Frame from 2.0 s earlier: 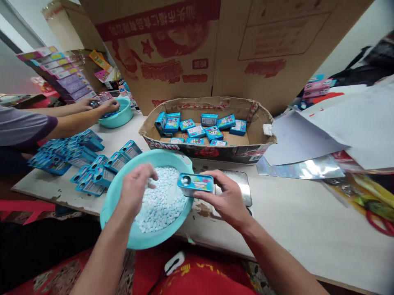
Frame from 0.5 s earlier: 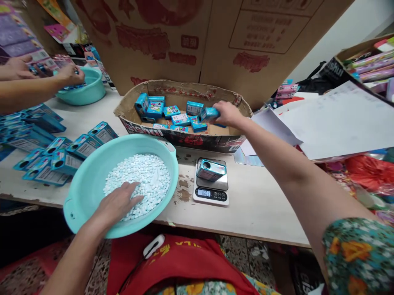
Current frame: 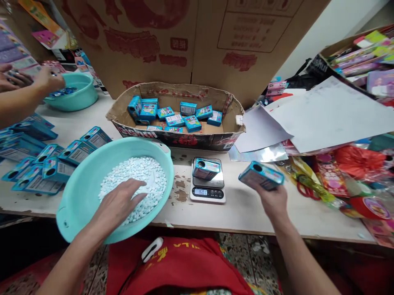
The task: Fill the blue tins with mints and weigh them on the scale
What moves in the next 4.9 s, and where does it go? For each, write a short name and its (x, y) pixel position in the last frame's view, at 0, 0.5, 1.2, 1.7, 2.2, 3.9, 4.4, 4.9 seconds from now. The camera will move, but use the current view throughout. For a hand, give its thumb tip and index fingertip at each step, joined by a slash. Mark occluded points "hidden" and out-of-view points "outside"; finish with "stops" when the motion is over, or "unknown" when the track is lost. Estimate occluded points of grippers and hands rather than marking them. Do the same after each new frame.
blue mint tin: (206, 170) (206, 170) (148, 165) (211, 171) (212, 170) (71, 137) (70, 140) (70, 140)
blue mint tin: (261, 176) (255, 187) (255, 187) (255, 187) (255, 187) hidden (177, 168) (169, 164)
left hand: (145, 193)/(147, 186) (179, 172)/(176, 162) (116, 168)/(124, 167) (142, 186)/(141, 177) (163, 178)/(160, 167) (75, 133)/(65, 129) (131, 168)/(124, 162) (146, 206)/(147, 206)
right hand: (249, 180)/(257, 175) (221, 183)/(240, 168) (146, 172)/(146, 160) (210, 176)/(219, 164) (252, 190)/(258, 184) unknown

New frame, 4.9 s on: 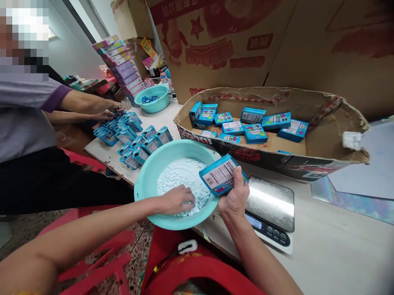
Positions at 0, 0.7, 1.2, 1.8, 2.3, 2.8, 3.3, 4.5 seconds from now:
blue mint tin: (222, 175) (211, 177) (184, 183) (180, 181) (183, 180) (182, 181) (182, 182) (194, 173)
left hand: (191, 208)/(191, 207) (202, 206)/(202, 203) (161, 163)/(162, 165) (161, 156)/(164, 166) (164, 156)/(167, 164) (164, 156)/(167, 163) (168, 162)/(179, 161) (177, 200)/(171, 200)
right hand: (237, 168)/(231, 170) (212, 175)/(220, 172) (179, 189)/(186, 179) (172, 189)/(180, 180) (175, 188)/(181, 179) (174, 188)/(180, 178) (175, 188)/(180, 178) (188, 172)/(198, 165)

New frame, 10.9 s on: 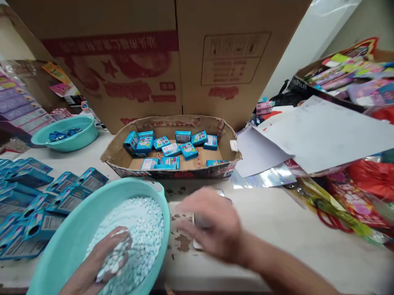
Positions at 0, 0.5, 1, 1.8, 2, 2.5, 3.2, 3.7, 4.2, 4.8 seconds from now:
blue mint tin: (188, 151) (187, 151) (179, 151) (124, 231) (126, 234) (120, 236) (121, 232) (133, 227) (144, 209) (140, 218)
right hand: (173, 223)/(171, 212) (176, 140)/(182, 144) (170, 163)/(171, 149) (102, 252)/(116, 227) (110, 254)/(119, 233) (106, 264)/(114, 243) (109, 257)/(115, 235) (123, 246)/(127, 225) (133, 221)/(142, 205) (125, 234)/(135, 214)

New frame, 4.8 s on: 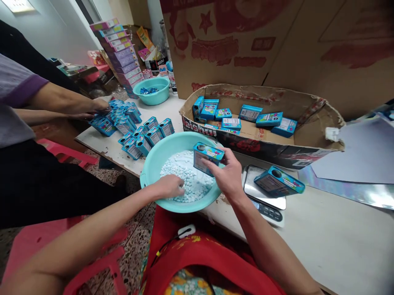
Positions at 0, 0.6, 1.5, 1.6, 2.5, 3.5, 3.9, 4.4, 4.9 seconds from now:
blue mint tin: (279, 182) (279, 182) (279, 182) (279, 182) (279, 182) (279, 172) (197, 162) stops
blue mint tin: (208, 158) (188, 168) (188, 169) (189, 171) (230, 187) (339, 233) stops
left hand: (184, 189)/(179, 192) (170, 143)/(169, 150) (177, 141)/(176, 150) (176, 141)/(177, 149) (184, 164)/(179, 158) (185, 157)/(184, 163) (175, 126)/(172, 138) (179, 130)/(178, 143) (186, 131)/(180, 140)
right hand: (202, 161)/(209, 152) (183, 176)/(187, 167) (186, 175)/(189, 166) (187, 176)/(189, 166) (243, 199)/(252, 181) (274, 173)/(282, 168) (194, 168)/(197, 157) stops

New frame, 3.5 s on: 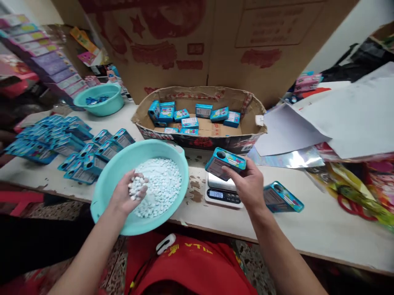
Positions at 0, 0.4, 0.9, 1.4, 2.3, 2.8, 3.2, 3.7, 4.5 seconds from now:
blue mint tin: (225, 164) (151, 174) (149, 177) (150, 175) (230, 170) (230, 170) (230, 170) (222, 166) (157, 168)
left hand: (139, 171)/(140, 177) (107, 144)/(109, 157) (113, 147)/(119, 160) (122, 146)/(122, 156) (146, 189)/(143, 186) (144, 188)/(144, 186) (147, 189)/(145, 187) (151, 186)/(149, 183) (141, 174)/(142, 169)
right hand: (219, 167)/(225, 160) (145, 182)/(146, 169) (144, 185)/(145, 173) (147, 185)/(148, 172) (241, 179)/(253, 165) (252, 195)/(256, 187) (249, 195)/(252, 188) (221, 170)/(225, 162) (158, 174)/(158, 164)

